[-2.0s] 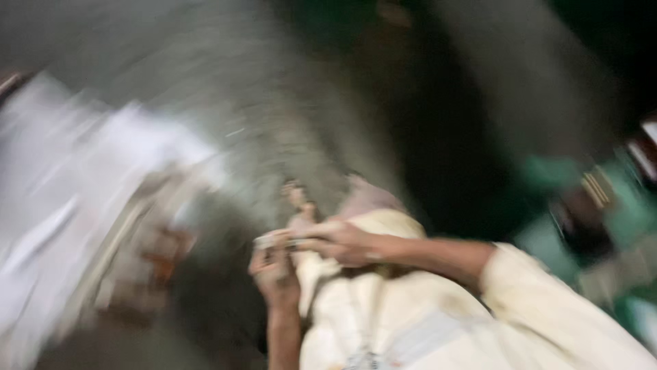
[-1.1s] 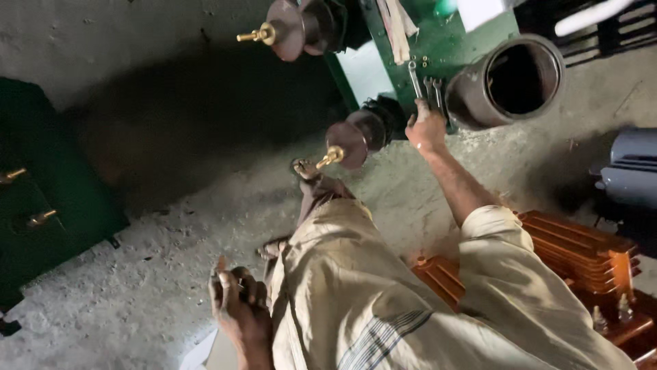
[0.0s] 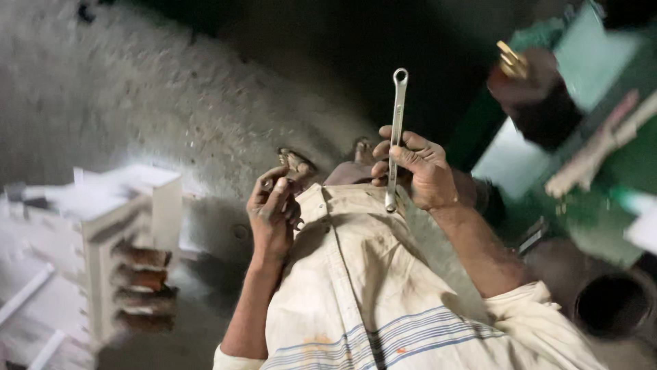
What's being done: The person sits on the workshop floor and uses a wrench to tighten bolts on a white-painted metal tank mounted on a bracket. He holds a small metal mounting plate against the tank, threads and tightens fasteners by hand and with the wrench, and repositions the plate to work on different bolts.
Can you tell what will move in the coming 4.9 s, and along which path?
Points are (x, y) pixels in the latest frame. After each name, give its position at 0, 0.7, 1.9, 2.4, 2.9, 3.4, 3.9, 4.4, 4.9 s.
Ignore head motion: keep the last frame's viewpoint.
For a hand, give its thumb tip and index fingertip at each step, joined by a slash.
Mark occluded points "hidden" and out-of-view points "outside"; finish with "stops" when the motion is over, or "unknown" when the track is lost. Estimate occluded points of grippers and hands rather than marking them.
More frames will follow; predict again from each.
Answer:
long silver ring spanner: (395, 140) (110, 161) outside outside outside outside outside outside outside
small open-end wrench: hidden hidden (9, 285) (5, 283) (41, 265) (46, 261) (96, 239) (103, 249) (105, 255)
left hand: (282, 181)/(285, 170) (78, 213)/(73, 206) (4, 314)/(4, 299) (3, 309)/outside (21, 282)/(22, 266) (24, 261)/(24, 246) (78, 235)/(83, 220) (87, 244)/(90, 230) (89, 250)/(93, 236)
right hand: (397, 149)/(385, 133) (122, 149)/(108, 156) outside outside outside outside outside outside outside

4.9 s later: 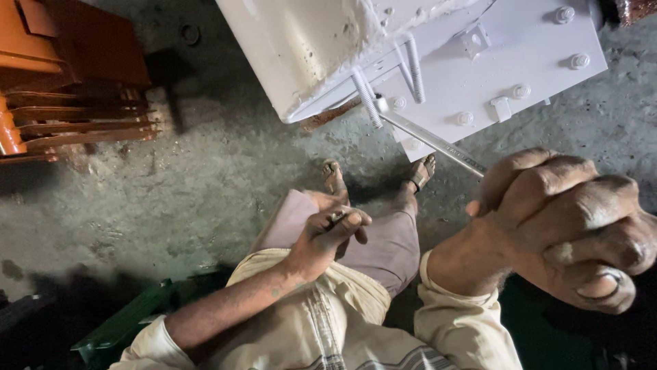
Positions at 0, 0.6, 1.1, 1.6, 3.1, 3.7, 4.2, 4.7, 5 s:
long silver ring spanner: (447, 149) (509, 170) (470, 163) (417, 154) (433, 172) (496, 115) (458, 133) (468, 141) (499, 212)
small open-end wrench: (336, 218) (353, 202) (340, 188) hidden (401, 199) (429, 184) (434, 196) (402, 183) hidden
left hand: (353, 218)/(366, 224) (375, 203)/(383, 208) (365, 185)/(378, 189) (391, 157)/(412, 158) (413, 199)/(444, 182) (452, 188)/(474, 146) (458, 199)/(477, 176) (422, 176)/(442, 160) (446, 205)/(473, 226)
right hand: (602, 285)/(549, 259) outside/(639, 304) outside/(587, 296) (507, 346)/(476, 300) outside/(495, 328) outside/(619, 267) (503, 328)/(504, 291) (475, 349)/(496, 294) outside

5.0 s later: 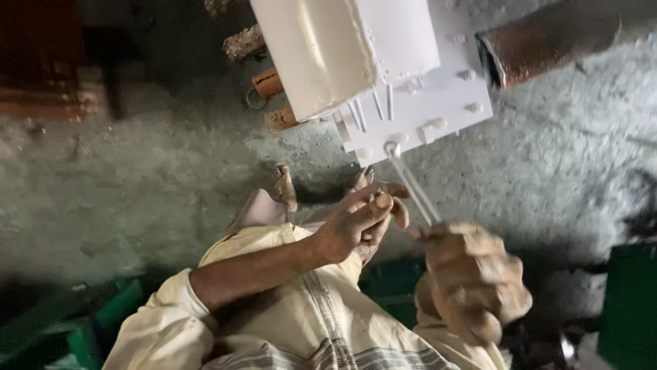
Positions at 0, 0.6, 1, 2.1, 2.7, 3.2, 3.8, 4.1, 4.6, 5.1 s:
long silver ring spanner: (418, 195) (365, 177) (353, 148) (340, 138) (343, 142) (366, 138) (342, 174) (351, 148) (345, 135) (344, 139)
small open-end wrench: hidden hidden hidden (325, 169) (325, 176) (345, 163) (321, 186) (328, 163) (327, 151) (327, 158)
left hand: (386, 195)/(402, 213) (377, 169)/(386, 166) (366, 150)/(365, 142) (341, 148)/(338, 143) (344, 154)/(341, 149) (369, 152)/(365, 135) (344, 179)/(341, 177) (354, 157)/(349, 157) (352, 140)/(351, 136) (352, 147)/(341, 152)
right hand: (472, 312)/(456, 295) (361, 212)/(349, 193) (349, 157)/(336, 144) (335, 137)/(312, 155) (346, 146)/(321, 158) (368, 131)/(351, 146) (349, 176)/(342, 182) (354, 150)/(345, 160) (350, 135)/(340, 150) (343, 139)/(337, 153)

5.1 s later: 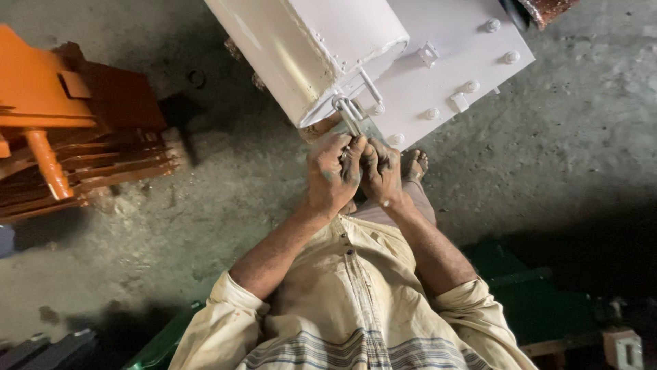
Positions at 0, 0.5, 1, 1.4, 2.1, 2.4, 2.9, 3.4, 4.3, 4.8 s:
long silver ring spanner: (357, 131) (359, 133) (378, 144) (382, 125) (375, 117) (383, 126) (402, 138) (337, 104) (377, 228) (301, 307)
small open-end wrench: (344, 153) (348, 158) (361, 167) (367, 146) (364, 143) (369, 153) (370, 194) (319, 225) (343, 241) hidden
left hand: (364, 136)/(357, 144) (366, 141)/(360, 145) (382, 148)/(379, 149) (387, 129)/(384, 127) (383, 122)/(381, 125) (390, 135)/(384, 143) (394, 190)/(388, 179) (343, 226)/(339, 222) (362, 225)/(363, 219) (315, 276)/(323, 262)
right hand: (355, 131)/(356, 146) (362, 137)/(361, 154) (384, 141)/(381, 152) (390, 122)/(388, 136) (382, 119)/(387, 141) (390, 130)/(390, 150) (412, 138)/(411, 150) (364, 113)/(361, 116) (385, 248)/(394, 254) (355, 257)/(359, 255)

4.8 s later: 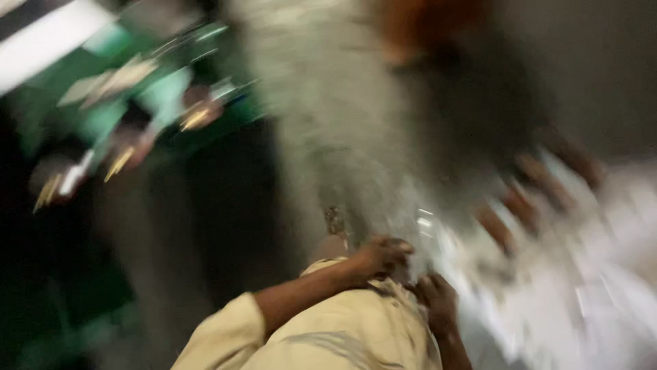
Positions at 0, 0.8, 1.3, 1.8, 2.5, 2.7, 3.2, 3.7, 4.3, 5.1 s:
long silver ring spanner: (358, 226) (238, 127) (204, 57) (189, 51) (178, 92) (182, 133) (152, 233) (85, 266) (200, 151) (223, 43)
small open-end wrench: hidden hidden (199, 70) (188, 65) (191, 149) (192, 177) (195, 252) (144, 302) (169, 195) (198, 97)
left hand: (409, 248)/(414, 251) (233, 118)/(240, 122) (203, 51)/(212, 57) (189, 48)/(198, 54) (176, 84)/(179, 86) (181, 127)/(186, 128) (190, 240)/(192, 238) (134, 296)/(141, 289) (174, 184)/(184, 183) (206, 83)/(218, 95)
right hand: (416, 278)/(414, 280) (242, 147)/(246, 153) (212, 62)/(220, 64) (189, 50)/(194, 60) (203, 74)/(204, 87) (194, 118)/(196, 127) (159, 226)/(159, 230) (98, 259)/(95, 265) (200, 164)/(203, 164) (222, 41)/(231, 53)

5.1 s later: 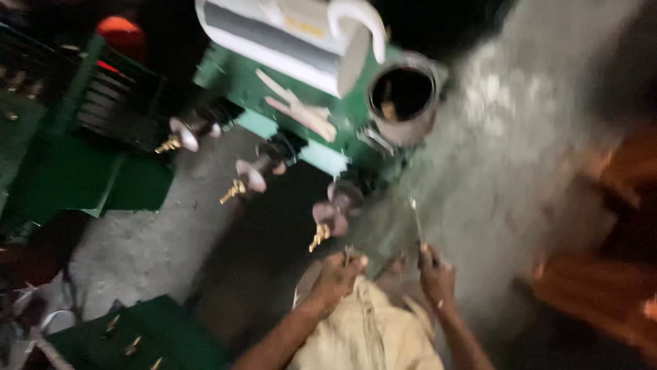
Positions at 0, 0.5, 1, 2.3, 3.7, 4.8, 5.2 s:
long silver ring spanner: (419, 228) (332, 210) (204, 183) outside outside outside outside
small open-end wrench: (347, 256) (280, 240) (129, 200) outside outside outside outside
left hand: (365, 259)/(363, 268) (294, 238)/(300, 239) (136, 192)/(147, 194) outside outside outside outside
right hand: (419, 236)/(416, 238) (324, 221)/(328, 219) (194, 183)/(204, 178) outside/(201, 7) outside outside outside

